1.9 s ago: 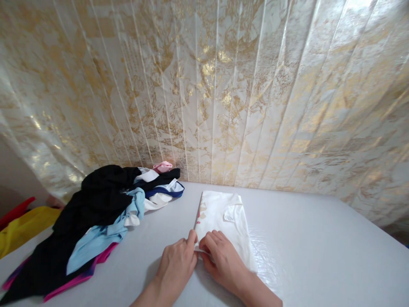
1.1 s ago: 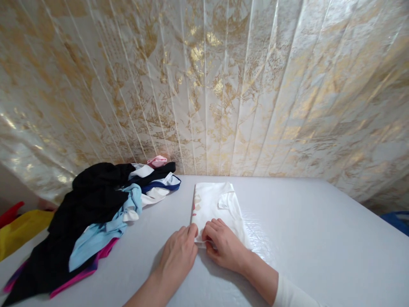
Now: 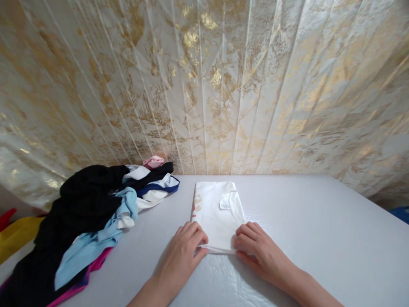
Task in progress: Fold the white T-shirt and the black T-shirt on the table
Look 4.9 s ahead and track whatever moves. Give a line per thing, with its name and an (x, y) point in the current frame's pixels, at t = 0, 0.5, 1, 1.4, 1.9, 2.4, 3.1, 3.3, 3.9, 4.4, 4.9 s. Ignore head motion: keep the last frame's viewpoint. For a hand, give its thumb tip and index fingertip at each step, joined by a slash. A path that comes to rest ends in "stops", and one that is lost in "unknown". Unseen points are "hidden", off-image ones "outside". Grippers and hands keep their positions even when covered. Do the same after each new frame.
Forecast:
left hand: (203, 248)/(206, 247) (201, 246)/(208, 253) (179, 249)/(191, 251) (195, 253)/(209, 254) (182, 251)/(189, 250) (192, 242)/(197, 247) (184, 251)/(196, 254) (195, 259)/(203, 256) (205, 255)/(206, 262) (207, 256)/(210, 263) (222, 296)/(223, 288)
right hand: (241, 252)/(237, 253) (248, 249)/(245, 258) (246, 253)/(244, 259) (236, 251)/(238, 261) (238, 250)/(239, 260) (210, 250)/(205, 250) (212, 249)/(210, 254) (217, 256)/(211, 253) (239, 251)/(237, 259) (244, 252)/(239, 259) (257, 240)/(256, 249)

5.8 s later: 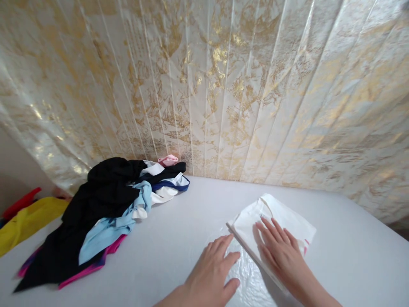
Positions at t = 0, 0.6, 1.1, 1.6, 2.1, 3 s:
white T-shirt: (273, 237) (312, 230) (342, 213) (338, 207) (337, 207) (345, 211)
black T-shirt: (107, 188) (107, 188) (107, 188) (107, 188) (107, 188) (107, 178)
left hand: (239, 287)/(244, 259) (227, 278)/(237, 253) (220, 270)/(234, 253) (222, 270)/(234, 252) (233, 284)/(235, 257) (164, 165)/(162, 161)
right hand: (265, 242)/(258, 225) (280, 228)/(281, 216) (319, 208)/(327, 207) (315, 201)/(326, 203) (327, 207)/(332, 204) (277, 226)/(274, 216)

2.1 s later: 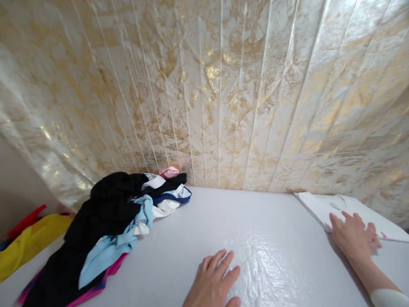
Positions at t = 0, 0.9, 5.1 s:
black T-shirt: (109, 203) (109, 194) (305, 260)
left hand: (240, 306)/(241, 275) (165, 178)/(163, 173) (157, 112)/(162, 106)
right hand: (335, 215)/(341, 211) (285, 237)/(280, 226) outside

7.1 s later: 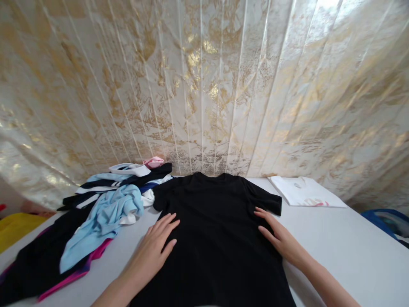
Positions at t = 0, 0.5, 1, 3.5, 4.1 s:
black T-shirt: (214, 232) (212, 231) (210, 217) (217, 229) (210, 224)
left hand: (174, 237)/(180, 226) (158, 279)/(165, 270) (163, 242)/(167, 229) (191, 229)/(195, 227) (178, 194)/(177, 195)
right hand: (261, 226)/(255, 214) (270, 262)/(259, 257) (251, 230)/(233, 217) (249, 257)/(239, 231) (231, 184)/(230, 184)

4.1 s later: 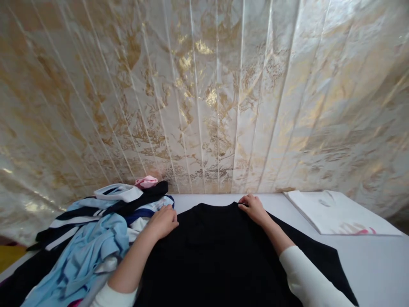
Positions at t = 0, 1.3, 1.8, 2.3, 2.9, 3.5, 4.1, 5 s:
black T-shirt: (217, 264) (225, 285) (221, 298) outside outside outside outside (218, 304)
left hand: (176, 223)/(174, 223) (197, 211)/(196, 201) outside outside outside outside outside (161, 240)/(174, 231)
right hand: (240, 205)/(240, 205) (251, 244)/(242, 230) unknown

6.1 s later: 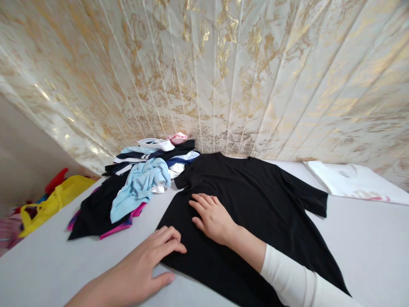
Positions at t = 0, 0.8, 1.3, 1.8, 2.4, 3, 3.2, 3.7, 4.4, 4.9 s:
black T-shirt: (240, 217) (242, 216) (240, 217) (232, 213) (236, 213) (237, 216) (237, 218) (238, 212) stops
left hand: (169, 272)/(184, 256) (177, 272)/(187, 236) unknown
right hand: (193, 222)/(188, 205) (192, 224)/(190, 201) (201, 254)/(194, 221) (233, 200)/(230, 184) (267, 175)/(267, 167) (297, 187)/(289, 180) (295, 184)/(288, 177) (314, 205)/(311, 192) (330, 247)/(317, 221) (340, 251)/(335, 247)

